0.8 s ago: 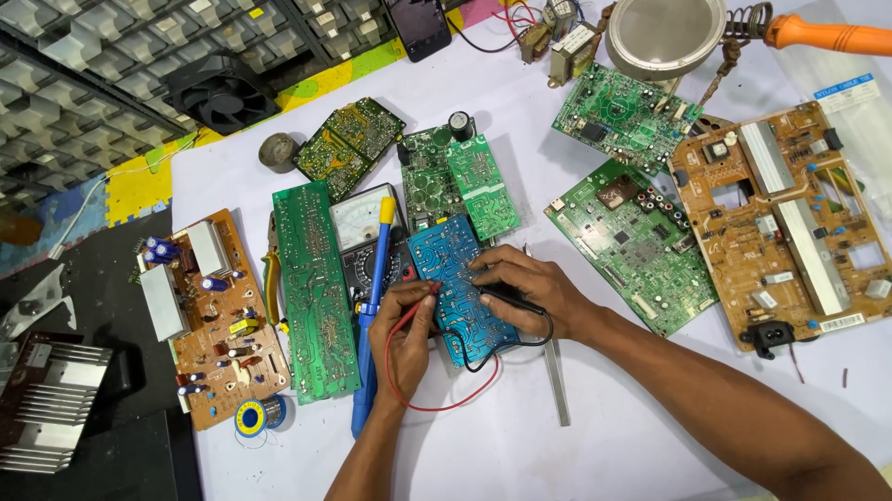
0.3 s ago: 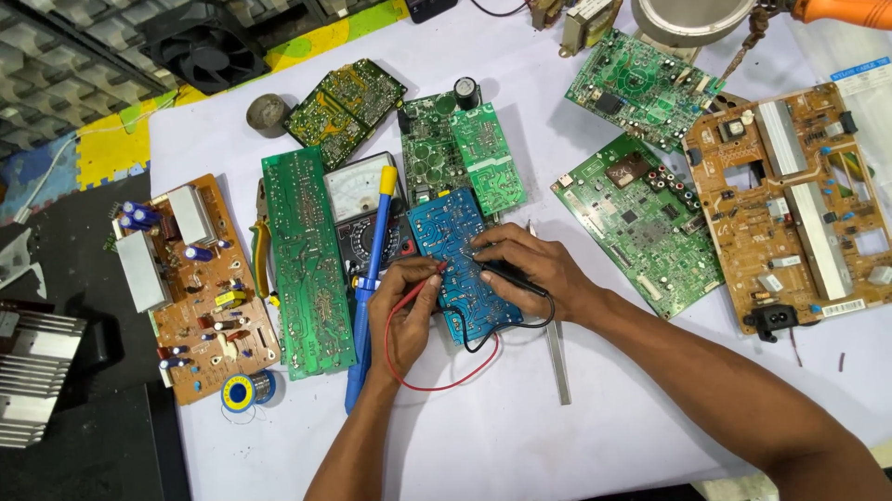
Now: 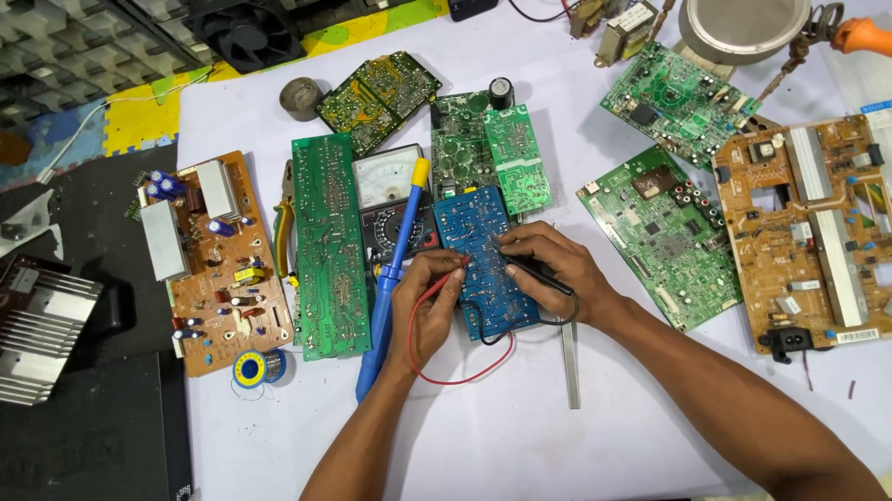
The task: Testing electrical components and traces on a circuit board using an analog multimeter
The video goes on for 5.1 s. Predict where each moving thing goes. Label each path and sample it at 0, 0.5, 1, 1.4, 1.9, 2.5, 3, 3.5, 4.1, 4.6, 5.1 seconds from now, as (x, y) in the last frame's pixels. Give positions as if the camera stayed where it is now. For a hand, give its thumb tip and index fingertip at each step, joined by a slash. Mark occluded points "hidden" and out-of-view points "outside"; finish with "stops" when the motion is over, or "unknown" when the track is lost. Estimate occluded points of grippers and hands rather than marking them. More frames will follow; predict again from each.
right hand: (509, 266)/(499, 252) (509, 266)/(502, 249) (505, 269)/(496, 252) (504, 274)/(496, 260) (504, 273)/(497, 258) (509, 268)/(503, 257) (507, 270)/(502, 261) (506, 271)/(500, 261) (502, 283)/(496, 273) (505, 278)/(496, 268) (504, 271)/(497, 260)

